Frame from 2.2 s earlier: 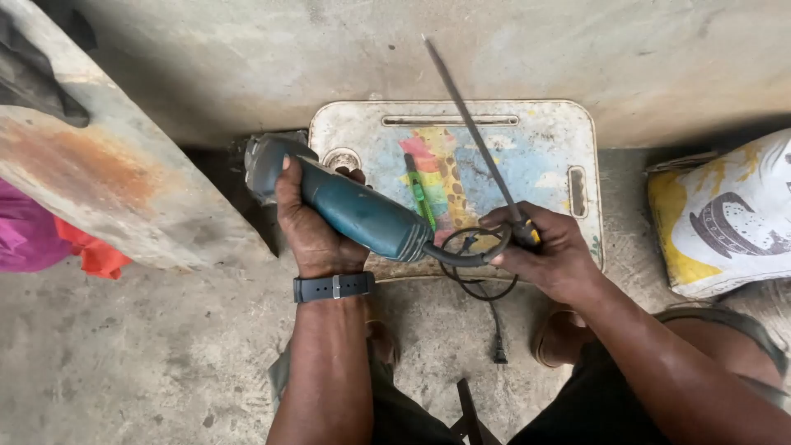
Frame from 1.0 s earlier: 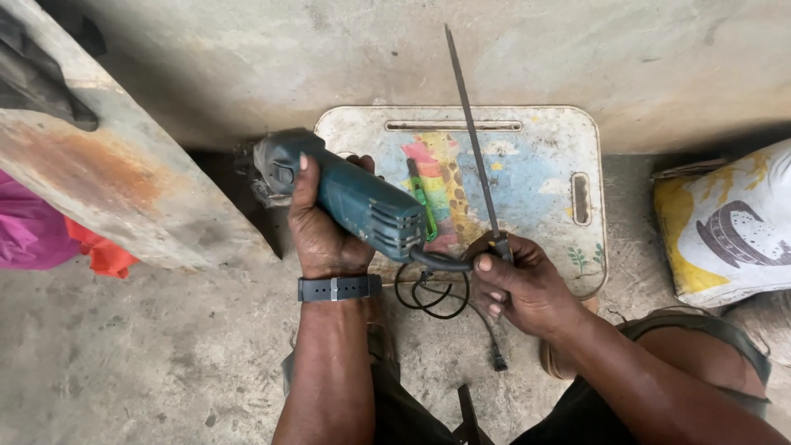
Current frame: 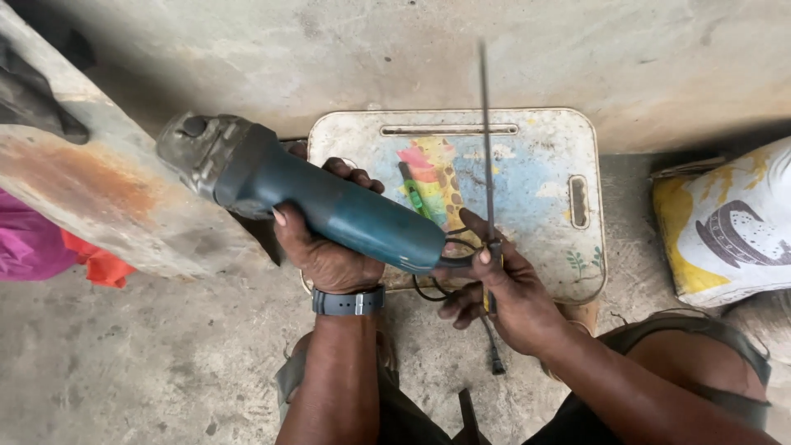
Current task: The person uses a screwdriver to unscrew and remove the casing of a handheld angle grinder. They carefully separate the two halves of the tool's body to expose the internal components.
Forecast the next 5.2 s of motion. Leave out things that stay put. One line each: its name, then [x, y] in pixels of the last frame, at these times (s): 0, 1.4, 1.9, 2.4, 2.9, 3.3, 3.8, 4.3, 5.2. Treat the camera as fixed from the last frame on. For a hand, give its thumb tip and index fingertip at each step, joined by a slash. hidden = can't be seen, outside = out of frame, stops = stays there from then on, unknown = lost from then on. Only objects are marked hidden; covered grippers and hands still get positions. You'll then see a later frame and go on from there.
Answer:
teal corded angle grinder: [300, 195] [327, 193] [341, 199] [331, 196] [333, 193] [322, 183] [333, 189] [326, 188] [333, 192]
long screwdriver with black and yellow handle: [488, 183] [505, 356] [477, 330] [480, 333] [499, 339] [517, 347] [513, 351] [511, 340] [529, 349]
left hand: [276, 210]/[317, 157] [291, 166]/[321, 166] [305, 175]/[330, 175] [297, 173]/[323, 174] [304, 172]/[327, 169] [305, 177]/[331, 158] [313, 172]/[335, 169] [303, 175]/[320, 168] [314, 176]/[329, 172]
right hand: [481, 253]/[464, 217] [531, 396]/[518, 355] [517, 395]/[508, 355] [525, 401]/[512, 358] [552, 407]/[535, 365] [571, 418]/[550, 377] [562, 416]/[567, 374] [571, 395]/[545, 373] [589, 422]/[586, 371]

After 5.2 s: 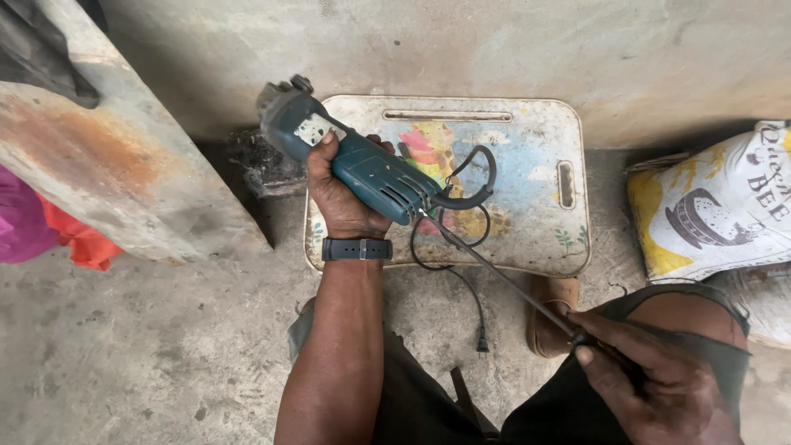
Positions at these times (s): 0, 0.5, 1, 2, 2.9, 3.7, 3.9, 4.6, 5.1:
teal corded angle grinder: [349, 156] [353, 157] [360, 166] [366, 168] [363, 154] [367, 159] [365, 159] [351, 144] [346, 155]
long screwdriver with black and yellow handle: [529, 299] [527, 294] [525, 294] [517, 295] [551, 301] [529, 302] [532, 296] [545, 283] [543, 262]
left hand: [332, 138]/[344, 138] [334, 137]/[344, 139] [332, 139]/[352, 146] [336, 141]/[361, 147] [361, 139]/[369, 138] [359, 142]/[361, 142] [357, 142]/[358, 144] [350, 132]/[358, 133] [339, 139]/[346, 143]
right hand: [583, 358]/[580, 314] [572, 346]/[569, 309] [566, 349]/[574, 314] [563, 347]/[569, 312] [608, 356]/[593, 322] [571, 347]/[548, 313] [566, 349]/[556, 308] [583, 326]/[560, 282] [607, 314]/[561, 262]

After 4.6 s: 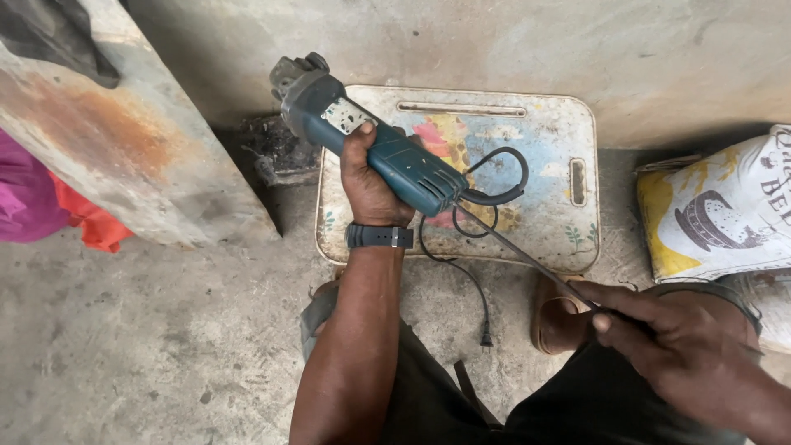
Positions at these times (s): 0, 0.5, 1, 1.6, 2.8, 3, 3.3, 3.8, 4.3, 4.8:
teal corded angle grinder: [368, 138] [363, 150] [367, 157] [374, 164] [379, 150] [404, 159] [453, 190] [486, 245] [491, 245] [492, 240]
long screwdriver with black and yellow handle: [559, 282] [559, 260] [536, 277] [538, 304] [539, 334] [543, 343] [574, 380] [571, 428] [575, 435] [571, 428]
left hand: [369, 126]/[376, 128] [356, 134]/[363, 138] [353, 131]/[361, 135] [349, 139]/[362, 136] [374, 140]/[382, 134] [402, 152]/[417, 146] [456, 187]/[462, 181] [495, 246]/[494, 242] [501, 245]/[502, 244] [503, 243]/[499, 235]
right hand: [597, 325]/[574, 281] [623, 313]/[578, 260] [571, 339]/[554, 295] [581, 358]/[573, 328] [586, 382]/[562, 353] [586, 393]/[569, 371] [614, 421]/[590, 390] outside outside outside

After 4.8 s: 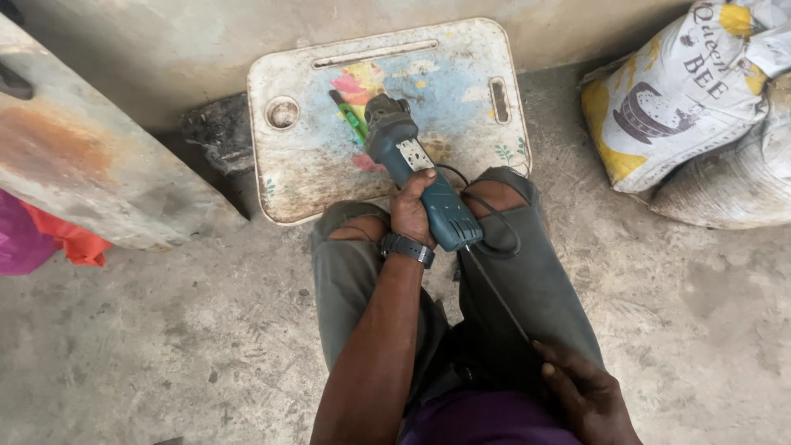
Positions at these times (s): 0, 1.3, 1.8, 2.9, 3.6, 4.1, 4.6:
teal corded angle grinder: [420, 173] [217, 84] [200, 88] [200, 90] [196, 93] [192, 92] [187, 94]
long screwdriver with black and yellow handle: [522, 331] [416, 135] [406, 134] [404, 130] [398, 125] [396, 124] [390, 121]
left hand: [428, 173]/[428, 167] [222, 70]/[226, 76] [207, 78]/[206, 81] [207, 79]/[209, 83] [201, 79]/[205, 84] [198, 78]/[201, 84] [192, 81]/[194, 85]
right hand: [544, 370]/[534, 347] [440, 155]/[444, 128] [446, 145]/[443, 126] [442, 143]/[443, 124] [436, 132]/[435, 119] [436, 123]/[438, 123] [430, 127]/[434, 117]

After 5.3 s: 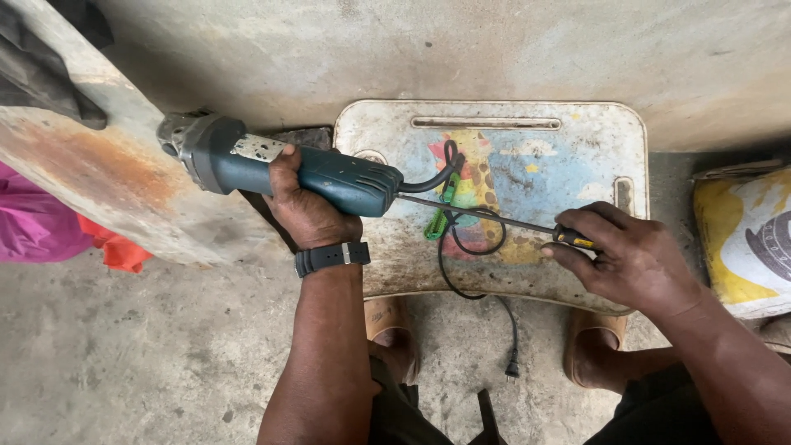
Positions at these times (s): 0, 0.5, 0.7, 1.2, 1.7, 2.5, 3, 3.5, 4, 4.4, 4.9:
left hand: [291, 152]/[287, 153] [294, 151]/[289, 152] [289, 154]/[279, 154] [280, 156]/[268, 158] [279, 156]/[265, 157] [295, 155]/[287, 153] stops
right hand: [547, 249]/[561, 219] [546, 242]/[561, 210] [553, 241]/[558, 222] [549, 234]/[554, 218] [542, 241]/[545, 215] [554, 241]/[563, 223] [546, 239]/[561, 219] [545, 241]/[555, 220] [545, 243]/[557, 211] [556, 235]/[566, 221] [547, 243]/[559, 209]

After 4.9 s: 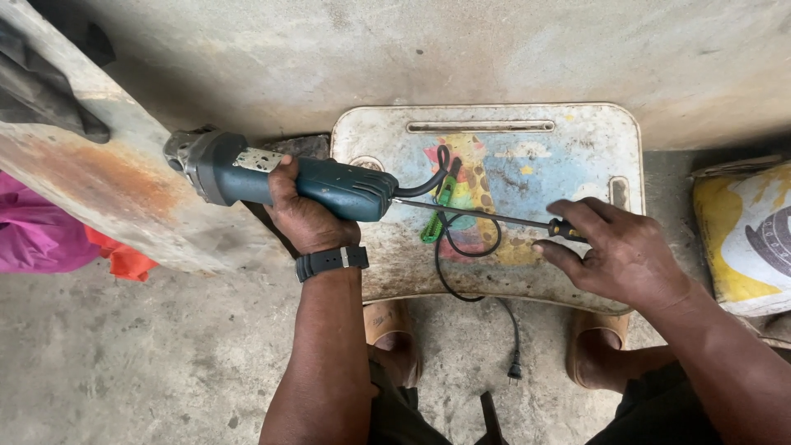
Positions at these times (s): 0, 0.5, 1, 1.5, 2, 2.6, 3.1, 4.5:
teal corded angle grinder: [281, 176] [284, 175] [294, 177] [341, 177] [367, 183] [367, 181] [362, 182] [360, 186]
long screwdriver with black and yellow handle: [499, 218] [502, 220] [509, 217] [443, 248] [410, 248] stops
left hand: [287, 161]/[284, 166] [290, 160]/[283, 163] [301, 161]/[293, 165] [355, 153]/[339, 169] [388, 162]/[368, 172] [386, 159]/[365, 168] [383, 164]/[356, 173] [375, 164]/[362, 173]
right hand: [541, 245]/[553, 210] [544, 239]/[547, 205] [549, 220]/[561, 208] [490, 236]/[491, 222] [473, 238]/[473, 226] [475, 233]/[472, 224] [468, 235]/[466, 226] [469, 237]/[467, 230]

